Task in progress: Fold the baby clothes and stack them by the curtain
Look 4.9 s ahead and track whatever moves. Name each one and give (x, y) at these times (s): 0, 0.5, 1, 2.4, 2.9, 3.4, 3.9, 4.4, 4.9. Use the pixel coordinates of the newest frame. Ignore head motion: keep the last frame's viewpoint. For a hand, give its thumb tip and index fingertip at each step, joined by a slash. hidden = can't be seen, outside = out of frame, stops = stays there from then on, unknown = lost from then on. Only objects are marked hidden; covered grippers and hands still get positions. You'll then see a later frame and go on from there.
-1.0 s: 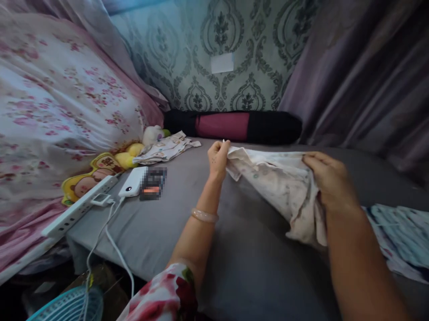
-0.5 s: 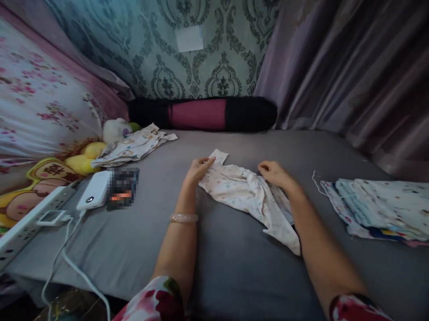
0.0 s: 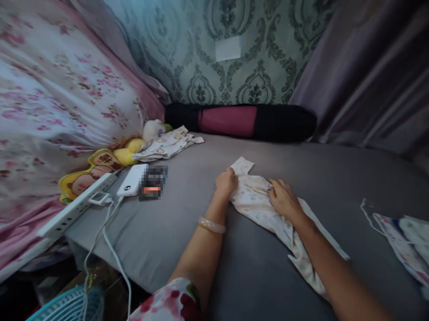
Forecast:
white patterned long-sleeved baby shirt: (267, 205) (263, 201) (262, 201) (260, 201) (264, 203) (281, 181) (302, 154) (286, 136) (284, 138)
left hand: (236, 178)/(235, 175) (235, 176)/(234, 175) (235, 176)/(233, 175) (231, 177)/(233, 175) (228, 183)/(228, 179) (240, 119)/(237, 121) (255, 96)/(243, 100) (258, 100)/(250, 99) unknown
right hand: (272, 189)/(267, 181) (273, 187)/(268, 181) (273, 187)/(268, 181) (271, 180)/(266, 179) (265, 183)/(267, 184) (359, 131)/(346, 133) (372, 90)/(369, 101) (359, 83)/(350, 93) (369, 73)/(355, 87)

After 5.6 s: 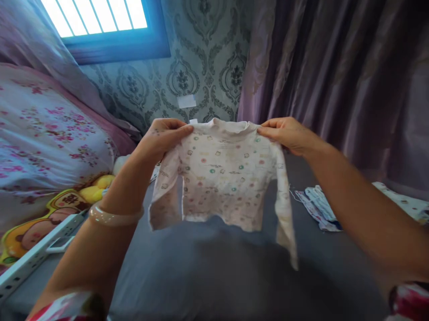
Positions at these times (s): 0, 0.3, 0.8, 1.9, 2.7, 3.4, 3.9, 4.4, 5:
white patterned long-sleeved baby shirt: (223, 175) (226, 206) (226, 211) (223, 203) (225, 199) (218, 195) stops
left hand: (193, 130)/(191, 134) (205, 168)/(204, 171) (207, 176)/(206, 178) (215, 171)/(213, 172) (220, 172)/(219, 170) (240, 179)/(244, 179) (242, 180)/(246, 178) (249, 184)/(247, 178) (246, 185)/(246, 177)
right hand: (254, 132)/(255, 137) (244, 165)/(243, 168) (239, 177)/(239, 179) (229, 171)/(229, 171) (264, 185)/(267, 192) (265, 201)/(270, 203) (277, 178)/(279, 179) (283, 184)/(282, 186) (246, 179)/(249, 177)

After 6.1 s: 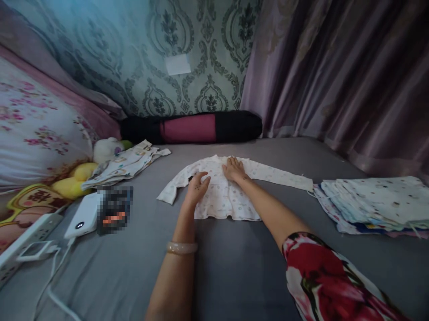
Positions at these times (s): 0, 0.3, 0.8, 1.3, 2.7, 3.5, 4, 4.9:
left hand: (209, 178)/(209, 174) (195, 177)/(198, 181) (184, 180)/(188, 188) (172, 190)/(167, 192) (191, 169)/(193, 168) (197, 170)/(196, 167) (198, 172)/(196, 168) (190, 176)/(188, 177)
right hand: (224, 165)/(229, 160) (223, 164)/(229, 158) (202, 167)/(203, 160) (197, 167)/(200, 161) (195, 168)/(196, 162) (209, 163)/(214, 156) (220, 164)/(223, 157) (257, 186)/(257, 190)

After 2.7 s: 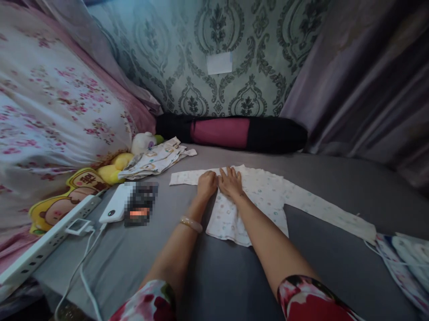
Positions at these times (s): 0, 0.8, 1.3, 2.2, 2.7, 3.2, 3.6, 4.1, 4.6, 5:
left hand: (215, 176)/(216, 176) (221, 180)/(220, 175) (222, 182)/(220, 176) (214, 185)/(211, 186) (215, 218)/(207, 221) (208, 218)/(201, 219) (228, 214)/(231, 210) (241, 204)/(237, 193) (242, 214)/(241, 200) (241, 241)/(245, 222)
right hand: (219, 177)/(221, 169) (234, 173)/(241, 166) (247, 178)/(252, 170) (291, 215)/(290, 220) (282, 250)/(289, 263) (292, 250)/(301, 266) (277, 227)/(269, 222) (252, 210)/(256, 197) (252, 221)/(253, 204) (251, 252)/(241, 231)

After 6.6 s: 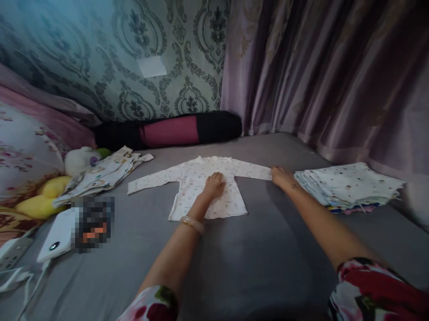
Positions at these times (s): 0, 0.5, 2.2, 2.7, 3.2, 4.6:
left hand: (224, 183)/(224, 176) (231, 172)/(234, 168) (233, 173)/(233, 163) (200, 164)/(196, 160) (196, 163)/(196, 159) (192, 171)/(193, 167)

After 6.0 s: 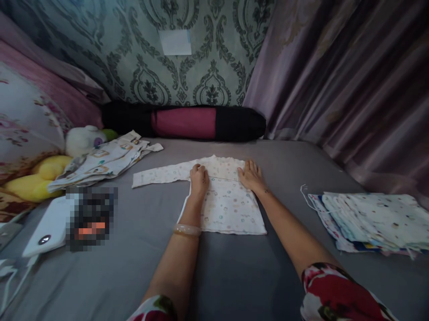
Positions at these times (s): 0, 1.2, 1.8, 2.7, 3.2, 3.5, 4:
left hand: (205, 172)/(208, 169) (156, 173)/(146, 174) (149, 180)/(142, 181) (177, 146)/(177, 148) (219, 157)/(216, 156) (221, 166)/(223, 165) (200, 177)/(205, 166)
right hand: (239, 168)/(246, 161) (202, 178)/(205, 167) (193, 171)/(195, 168) (195, 168)/(196, 156) (224, 160)/(213, 167) (236, 153)/(223, 159) (239, 168)/(243, 160)

